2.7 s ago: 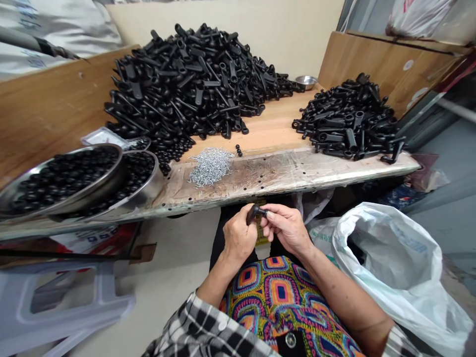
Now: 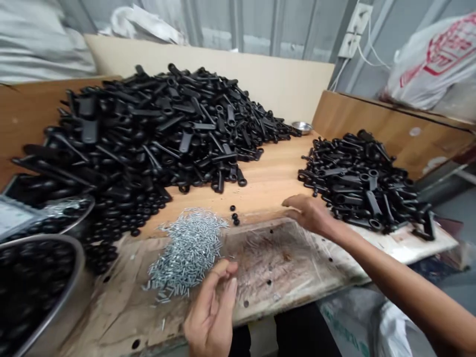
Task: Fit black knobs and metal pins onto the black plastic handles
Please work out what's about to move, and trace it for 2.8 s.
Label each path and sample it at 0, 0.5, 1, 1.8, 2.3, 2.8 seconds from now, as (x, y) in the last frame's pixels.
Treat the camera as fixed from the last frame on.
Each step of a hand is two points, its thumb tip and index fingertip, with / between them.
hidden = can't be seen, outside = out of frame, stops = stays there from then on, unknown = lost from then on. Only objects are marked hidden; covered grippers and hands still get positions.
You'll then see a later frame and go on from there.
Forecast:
black plastic handle: (240, 178) (239, 176) (267, 183) (211, 287) (225, 271) (247, 342)
round black knob: (237, 222) (237, 222) (237, 222) (238, 223) (245, 225) (274, 352)
right hand: (287, 211)/(283, 207) (238, 185)/(241, 187) (268, 191)/(274, 189) (239, 228)/(243, 224) (242, 232)/(240, 232) outside

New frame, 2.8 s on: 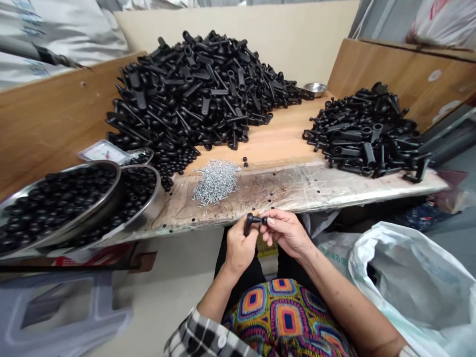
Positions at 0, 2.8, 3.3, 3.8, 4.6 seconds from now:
black plastic handle: hidden hidden (239, 130) (242, 135) (214, 182)
right hand: (268, 221)/(262, 218) (394, 125)/(391, 126) (259, 149)/(254, 148) (249, 142)/(248, 140) (239, 208)/(227, 205)

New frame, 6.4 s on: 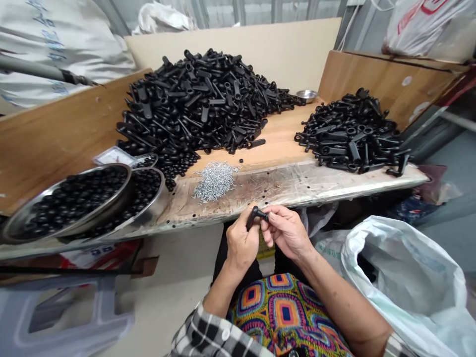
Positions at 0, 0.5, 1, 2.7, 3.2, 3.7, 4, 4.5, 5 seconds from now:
black plastic handle: (254, 215) (264, 224) (273, 208) hidden hidden hidden hidden hidden hidden
black plastic handle: (258, 143) (258, 143) (258, 143) (258, 143) (258, 143) (258, 143) (255, 144) (217, 182) (224, 187)
round black knob: (267, 217) (272, 222) (277, 207) hidden hidden hidden hidden hidden hidden
left hand: (254, 222)/(257, 208) (260, 228)/(260, 211) (273, 215)/(267, 197) unknown
right hand: (271, 215)/(264, 214) (277, 223)/(272, 223) (281, 202)/(278, 208) (315, 165)/(313, 163) (290, 174)/(287, 173) (262, 147)/(258, 141) (260, 144)/(258, 144) (228, 183)/(229, 182) (241, 161)/(241, 162)

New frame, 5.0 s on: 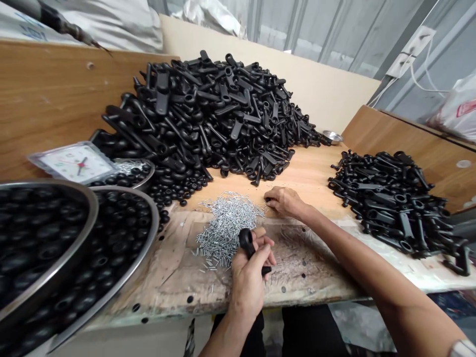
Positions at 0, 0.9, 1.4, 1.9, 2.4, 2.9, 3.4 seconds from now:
black plastic handle: (249, 246) outside outside outside outside outside outside
round black knob: (267, 199) outside outside outside outside outside outside
left hand: (270, 244)/(264, 236) outside/(307, 322) unknown
right hand: (270, 202)/(269, 202) outside outside outside outside outside outside

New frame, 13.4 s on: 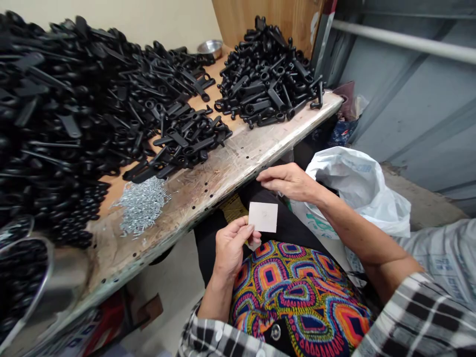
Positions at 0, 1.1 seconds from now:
small cardboard square: (263, 216) (265, 234)
left hand: (253, 226)/(256, 221) (258, 236)/(267, 228)
right hand: (268, 185)/(257, 186) (267, 219)/(261, 216)

